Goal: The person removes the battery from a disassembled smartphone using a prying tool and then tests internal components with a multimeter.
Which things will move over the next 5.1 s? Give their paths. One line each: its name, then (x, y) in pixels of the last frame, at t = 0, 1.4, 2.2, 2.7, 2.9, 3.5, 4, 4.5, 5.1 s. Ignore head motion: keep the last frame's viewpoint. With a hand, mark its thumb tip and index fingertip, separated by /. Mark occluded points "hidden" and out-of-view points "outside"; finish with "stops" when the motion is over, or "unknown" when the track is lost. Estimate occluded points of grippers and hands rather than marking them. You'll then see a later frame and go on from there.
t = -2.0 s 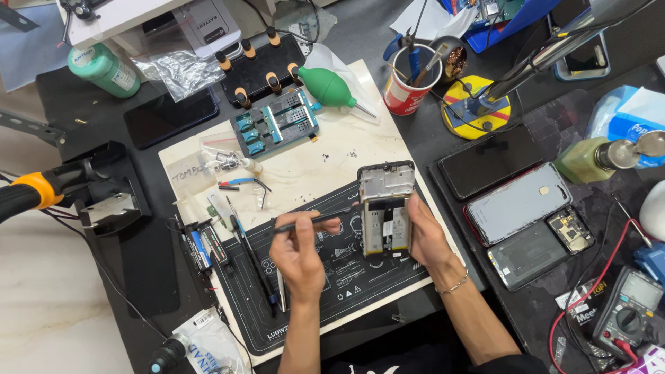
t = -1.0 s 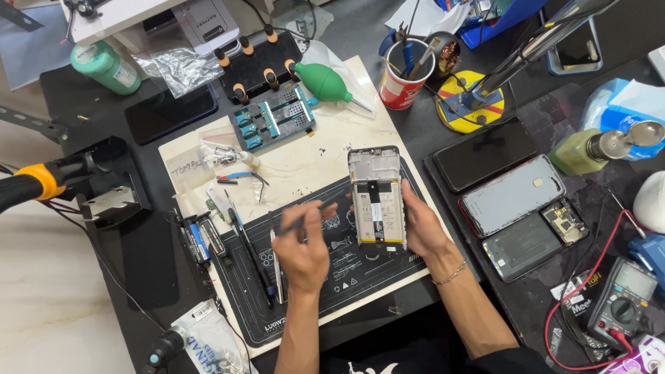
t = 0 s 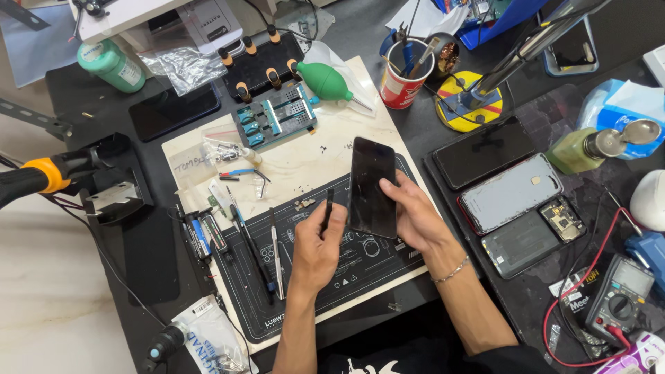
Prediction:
smartphone frame with screen: (373, 187) (386, 180) (390, 176) (393, 174) (393, 174) (392, 171) (381, 168) (378, 178) (395, 192)
black prying tool: (326, 213) (323, 230) (329, 222) (331, 223) (330, 224) (331, 223) (328, 221) (345, 232) (299, 199)
left hand: (340, 209)/(345, 228) (358, 253)/(350, 236) (361, 246)/(354, 228) (357, 246)/(356, 222) (361, 246)/(355, 222) (364, 243)/(356, 217) (357, 235)/(354, 214) (375, 240)/(365, 220) (311, 195)/(324, 187)
right hand: (387, 185)/(375, 172) (409, 205)/(401, 150) (405, 210)/(405, 148) (410, 205)/(409, 146) (410, 205)/(410, 146) (408, 201)/(406, 146) (396, 191)/(393, 143) (377, 202)/(376, 150) (426, 164)/(366, 161)

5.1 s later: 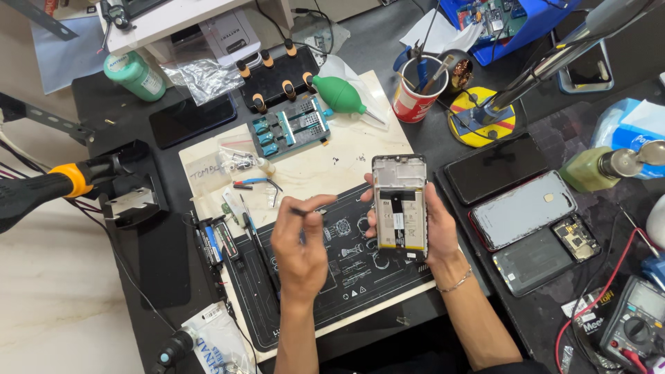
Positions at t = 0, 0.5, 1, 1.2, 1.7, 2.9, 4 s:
white phone battery with yellow edge: (400, 220) (398, 221) (392, 218) (391, 218) (395, 222) (390, 216) (387, 215)
black prying tool: (304, 213) (319, 212) (341, 213) (341, 212) (315, 206) (320, 209) (336, 224)
left hand: (316, 209)/(329, 201) (333, 205)/(336, 201) (352, 212)/(346, 208) (353, 210)/(349, 206) (324, 202)/(335, 201) (324, 204)/(334, 200) (338, 221)/(339, 213)

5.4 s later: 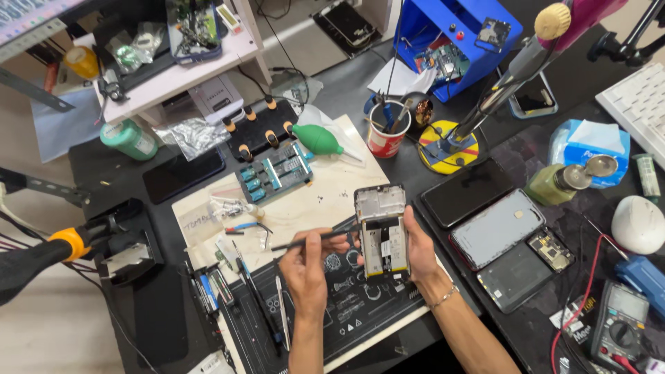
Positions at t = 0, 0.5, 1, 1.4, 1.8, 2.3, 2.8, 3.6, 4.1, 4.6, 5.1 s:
smartphone frame with screen: (382, 232) (384, 230) (388, 228) (394, 226) (394, 228) (396, 227) (382, 229) (398, 218) (402, 218) (404, 219) (389, 224)
white phone battery with yellow edge: (384, 246) (385, 243) (389, 239) (395, 240) (396, 242) (395, 238) (385, 246) (398, 229) (400, 228) (399, 226) (385, 234)
black prying tool: (312, 239) (314, 239) (326, 245) (323, 232) (323, 229) (338, 242) (324, 232) (309, 226) (337, 235) (338, 236) hidden
left hand: (313, 234)/(328, 229) (315, 236)/(329, 230) (331, 239)/(339, 231) (326, 228)/(340, 223) (322, 226)/(339, 222) (342, 236)/(350, 229) (337, 228)/(348, 225) (314, 220)/(326, 224) (347, 240)/(333, 255) (349, 242)/(333, 256) (373, 235)/(367, 233)
right hand: (411, 205)/(362, 211) (413, 204)/(365, 208) (419, 203)/(369, 205) (427, 202)/(376, 204) (425, 203)/(375, 206) (425, 203)/(375, 206) (410, 208)/(366, 216) (422, 194)/(378, 194) (422, 190)/(380, 186) (421, 190)/(380, 184) (404, 202)/(375, 202)

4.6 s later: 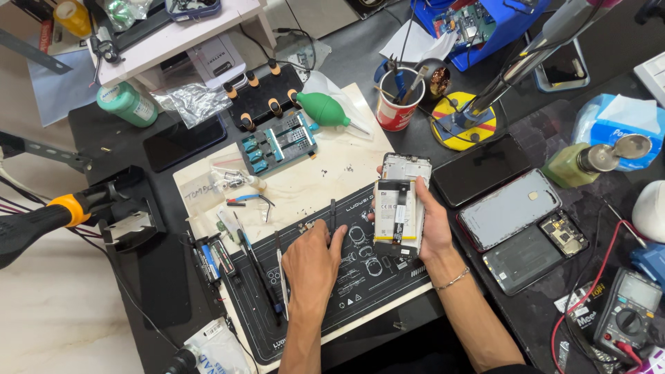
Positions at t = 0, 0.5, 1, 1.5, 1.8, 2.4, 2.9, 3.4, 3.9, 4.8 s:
smartphone frame with screen: (402, 205) (387, 209) (377, 212) (363, 213) (363, 218) (362, 216) stops
white phone battery with yellow edge: (396, 212) (382, 220) (369, 219) (355, 219) (346, 220) (328, 211) (341, 210) (364, 214) (406, 217) (526, 259)
left hand: (344, 227)/(327, 240) (367, 221)/(362, 219) (354, 217)/(353, 220) (339, 213)/(337, 214) (331, 215)/(330, 218) (309, 212)/(306, 205) (323, 214)/(322, 202) (348, 215)/(345, 192) (398, 226)/(400, 203) (553, 273)/(560, 247)
right hand: (420, 175)/(379, 168) (404, 188)/(374, 186) (391, 197)/(376, 185) (378, 208)/(375, 190) (374, 209)/(379, 187) (371, 207)/(378, 189) (378, 206)/(379, 189) (381, 227)/(382, 189) (429, 230)/(440, 198) (556, 285)/(585, 262)

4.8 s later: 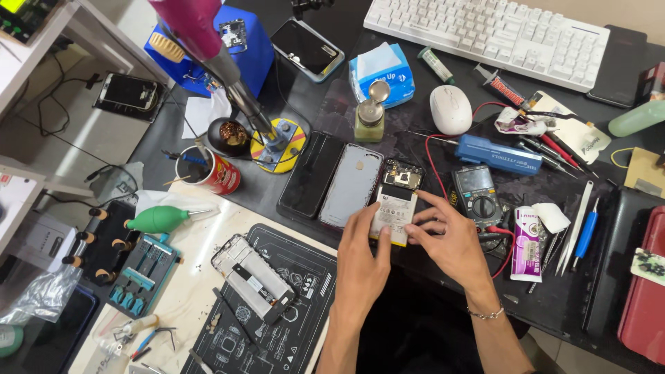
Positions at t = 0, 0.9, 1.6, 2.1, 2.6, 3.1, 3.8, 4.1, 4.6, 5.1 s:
smartphone frame with screen: (253, 278) (253, 278) (253, 278) (253, 278) (248, 275) (248, 276) (244, 278) (243, 278) (243, 281) (240, 286)
left hand: (384, 229)/(378, 205) (373, 237)/(376, 223) (360, 255)/(364, 244) (237, 295)/(238, 296) (253, 330)/(245, 319) (258, 330)/(246, 323) (256, 334)/(238, 324) (256, 333)/(239, 324) (257, 333)/(239, 325) (244, 335)/(231, 329)
right hand: (407, 228)/(417, 193) (416, 238)/(419, 191) (400, 234)/(407, 193) (303, 276)/(298, 263) (273, 320)/(261, 304) (272, 319)/(261, 301) (274, 317)/(243, 294) (279, 311)/(245, 291) stops

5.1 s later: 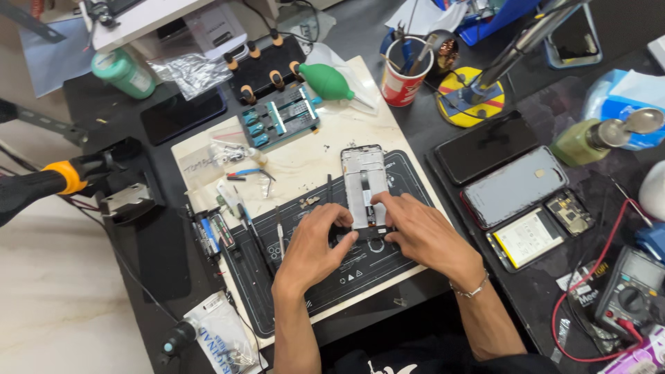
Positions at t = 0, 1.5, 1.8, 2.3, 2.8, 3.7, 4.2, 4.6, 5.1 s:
slim black hand tool: (259, 252) (259, 252) (259, 252) (235, 236) (233, 233) (215, 255) (218, 260) (218, 262) (220, 265)
left hand: (355, 235)/(348, 222) (259, 260)/(248, 257) (259, 258)/(247, 255) (255, 253)/(246, 259) (242, 256)/(239, 259) (229, 264)/(233, 265) (228, 264)/(238, 260) (229, 263)/(245, 264) (232, 264)/(250, 264)
right hand: (389, 242)/(376, 202) (377, 242)/(375, 220) (377, 242)/(375, 221) (377, 244)/(376, 222) (361, 235)/(361, 212) (236, 216)/(244, 225) (241, 213)/(243, 223) (244, 209)/(244, 220) (245, 209)/(248, 221)

